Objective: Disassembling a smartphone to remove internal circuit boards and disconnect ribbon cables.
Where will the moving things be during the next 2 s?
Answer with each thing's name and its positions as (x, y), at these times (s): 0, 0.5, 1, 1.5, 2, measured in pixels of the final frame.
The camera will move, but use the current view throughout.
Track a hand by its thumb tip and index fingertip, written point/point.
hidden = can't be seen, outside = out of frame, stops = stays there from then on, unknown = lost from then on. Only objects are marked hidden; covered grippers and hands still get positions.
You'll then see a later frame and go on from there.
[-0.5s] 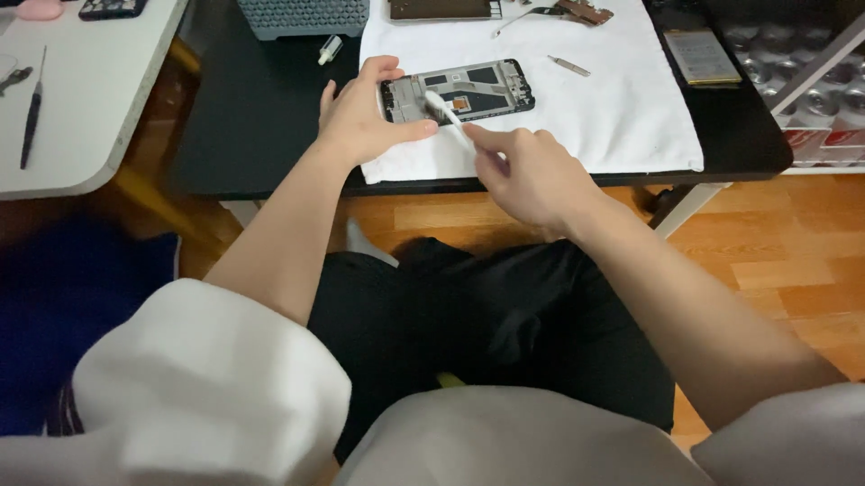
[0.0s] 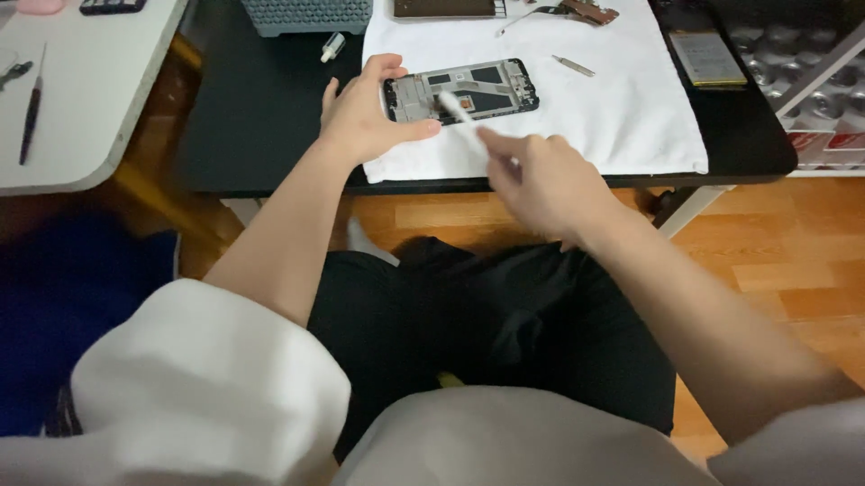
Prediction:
white toothbrush: (473, 127) (522, 116) (558, 102) (546, 82) (525, 85)
left hand: (434, 126)/(401, 64) (433, 127)/(400, 65) (515, 104)/(473, 28) (519, 109)/(484, 55) (519, 110)/(485, 62)
right hand: (498, 163)/(481, 133) (538, 145)/(523, 119) (582, 125)/(563, 99) (568, 96)/(548, 76) (548, 112)/(526, 90)

